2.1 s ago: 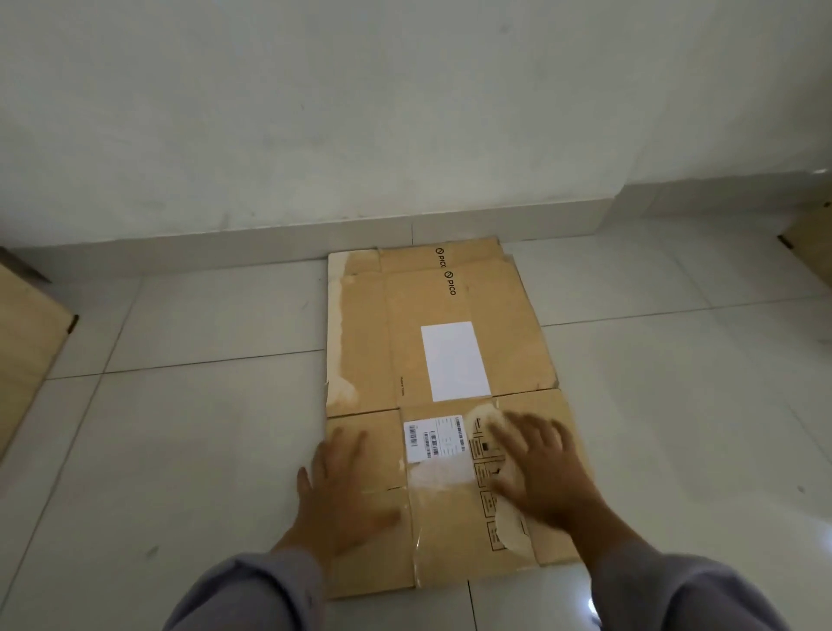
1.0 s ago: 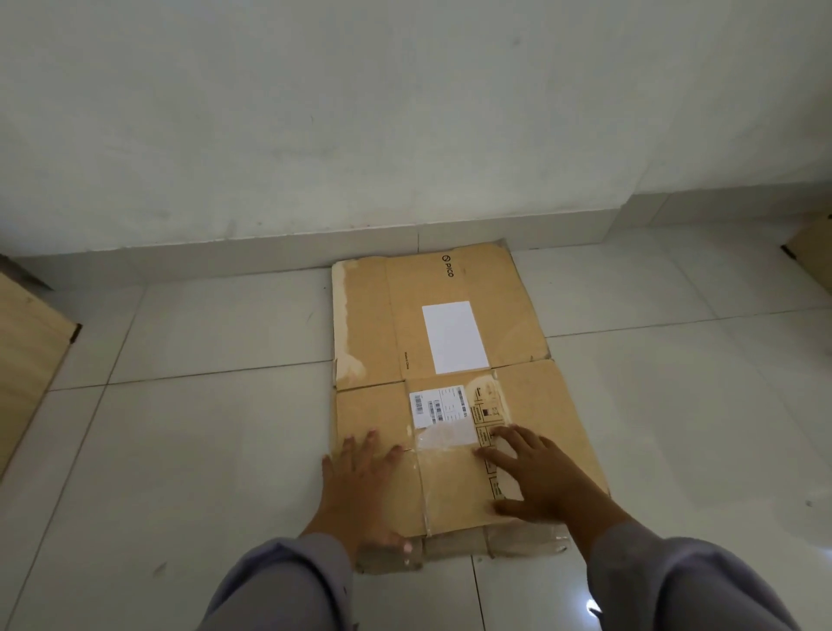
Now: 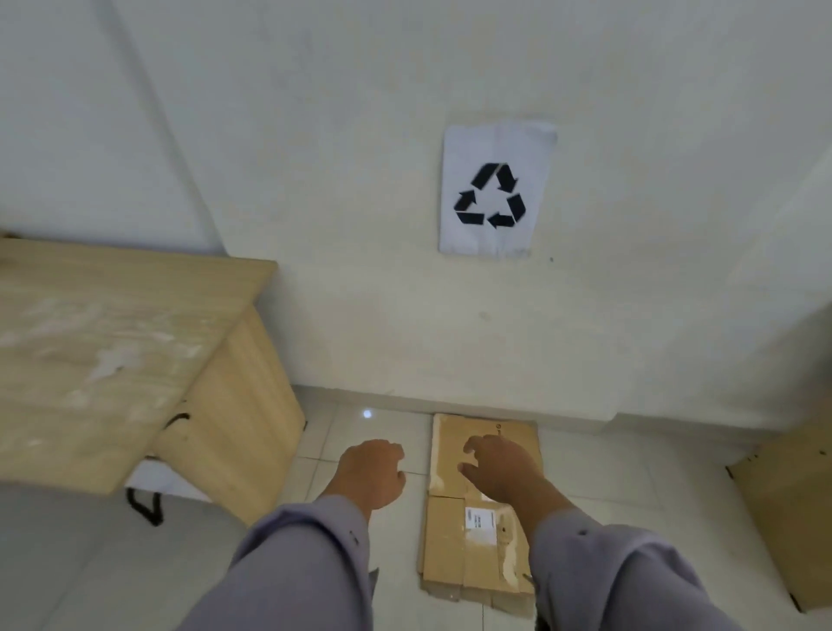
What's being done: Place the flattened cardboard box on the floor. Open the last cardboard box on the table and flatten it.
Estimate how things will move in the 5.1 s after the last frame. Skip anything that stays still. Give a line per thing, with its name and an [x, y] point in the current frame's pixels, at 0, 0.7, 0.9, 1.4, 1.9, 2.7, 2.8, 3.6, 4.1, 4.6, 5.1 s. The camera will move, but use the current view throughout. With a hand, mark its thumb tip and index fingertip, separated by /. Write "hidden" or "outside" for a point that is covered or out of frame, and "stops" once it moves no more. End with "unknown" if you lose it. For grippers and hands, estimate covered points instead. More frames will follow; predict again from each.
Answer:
left hand: [404, 464]/[401, 449] [118, 497]/[121, 480] [49, 508]/[53, 492] outside outside outside outside outside outside outside outside
right hand: [459, 461]/[464, 447] [215, 449]/[231, 432] [151, 457]/[168, 440] [32, 397]/[53, 388] outside outside outside outside outside outside outside

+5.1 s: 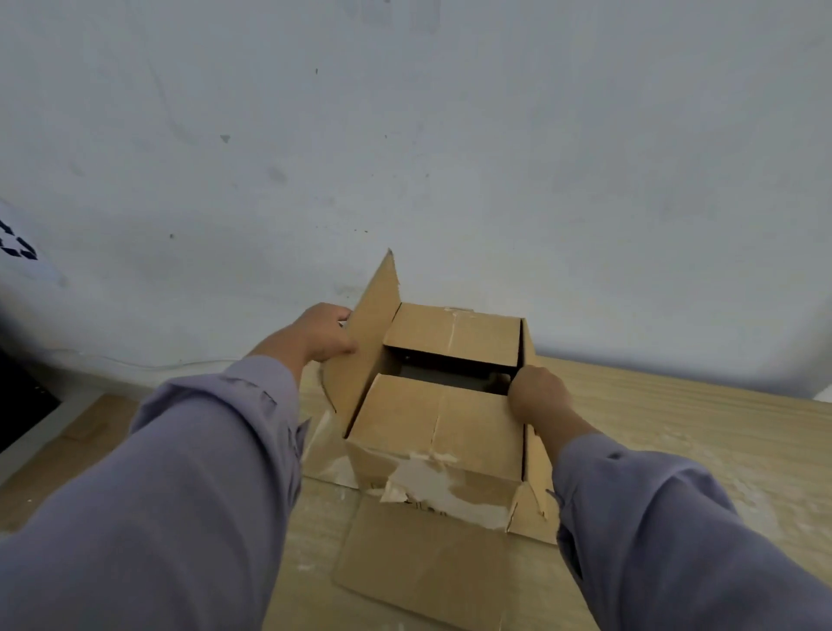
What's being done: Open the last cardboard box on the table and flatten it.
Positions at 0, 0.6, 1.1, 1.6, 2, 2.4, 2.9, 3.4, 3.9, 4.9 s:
cardboard box with large torn patch: [439, 410] [481, 420] [480, 408] [468, 415] [463, 404] [478, 417] [509, 396] [576, 365] [513, 405] [509, 499]
left hand: [353, 346]/[357, 331] [490, 408]/[458, 381] [512, 420]/[479, 394] [450, 405]/[392, 381] [414, 366]/[346, 327] [442, 381]/[377, 370] [477, 355]/[418, 344] [447, 356]/[399, 382] [394, 431]/[374, 465] [503, 553]/[501, 506]
right hand: [528, 387]/[524, 387] [563, 382]/[574, 356] [558, 318]/[548, 287] [575, 314]/[566, 312] [658, 344]/[619, 331] [622, 364]/[676, 350] [722, 354]/[678, 361] [605, 481]/[584, 500] [635, 539]/[650, 552] [522, 575]/[549, 532]

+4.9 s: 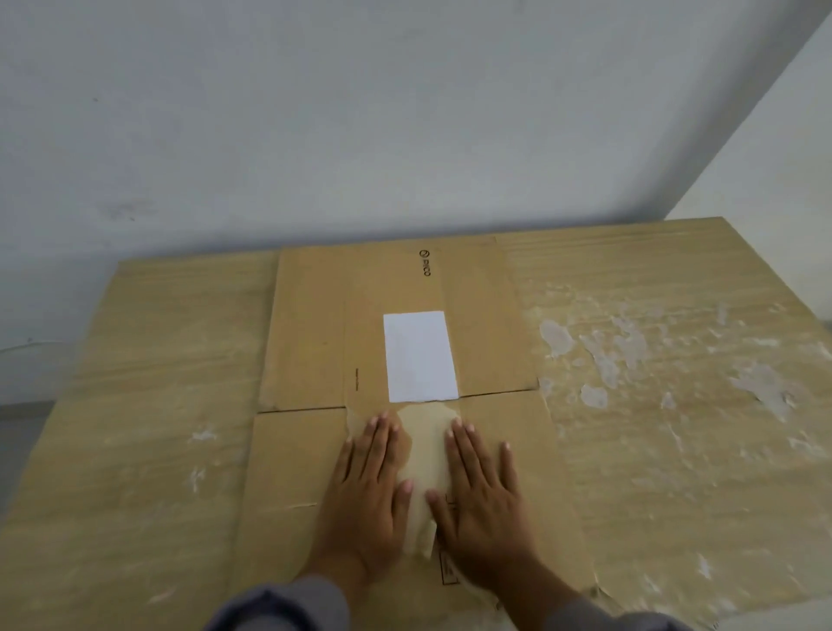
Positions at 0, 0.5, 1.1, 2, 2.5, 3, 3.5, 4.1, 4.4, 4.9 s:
cardboard box with large torn patch: [410, 406] [409, 399] [405, 399] [408, 408] [408, 403] [405, 404] [404, 456] [653, 483] outside outside
left hand: [407, 476]/[396, 426] [417, 447]/[391, 408] [405, 368]/[375, 329] [390, 285]/[375, 262] [352, 386]/[329, 354] [341, 414]/[310, 380] [269, 429]/[240, 439] [462, 420]/[438, 418] [743, 484]/[695, 473] outside
right hand: [432, 489]/[452, 433] [430, 423]/[443, 403] [421, 357]/[441, 317] [427, 276]/[439, 256] [467, 367]/[482, 338] [470, 392]/[503, 352] [506, 425]/[547, 425] [824, 466]/outside outside outside

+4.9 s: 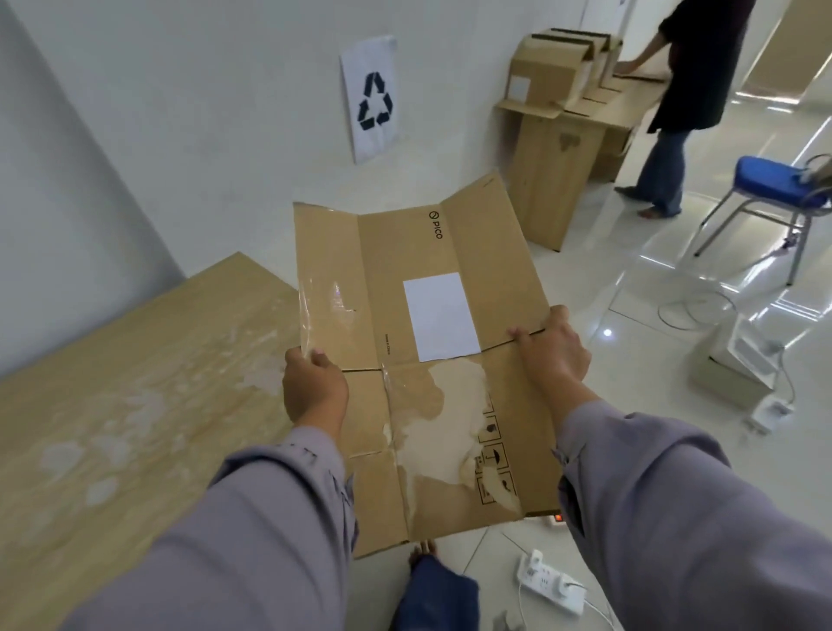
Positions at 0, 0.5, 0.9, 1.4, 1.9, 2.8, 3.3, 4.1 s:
cardboard box with large torn patch: [435, 360] [493, 263] [506, 220] [538, 176] [521, 161] [500, 265] [474, 321] [466, 322]
left hand: [309, 353]/[300, 356] [401, 244]/[391, 250] [430, 210]/[420, 216] [475, 176]/[464, 183] [469, 165]/[461, 173] [473, 280]/[466, 287] [452, 338]/[444, 340] [500, 359]/[473, 344]
right hand: [518, 326]/[545, 327] [567, 241]/[588, 243] [566, 197]/[582, 196] [586, 154]/[597, 155] [555, 140]/[565, 139] [514, 242]/[517, 240] [488, 303]/[486, 292] [519, 338]/[493, 333]

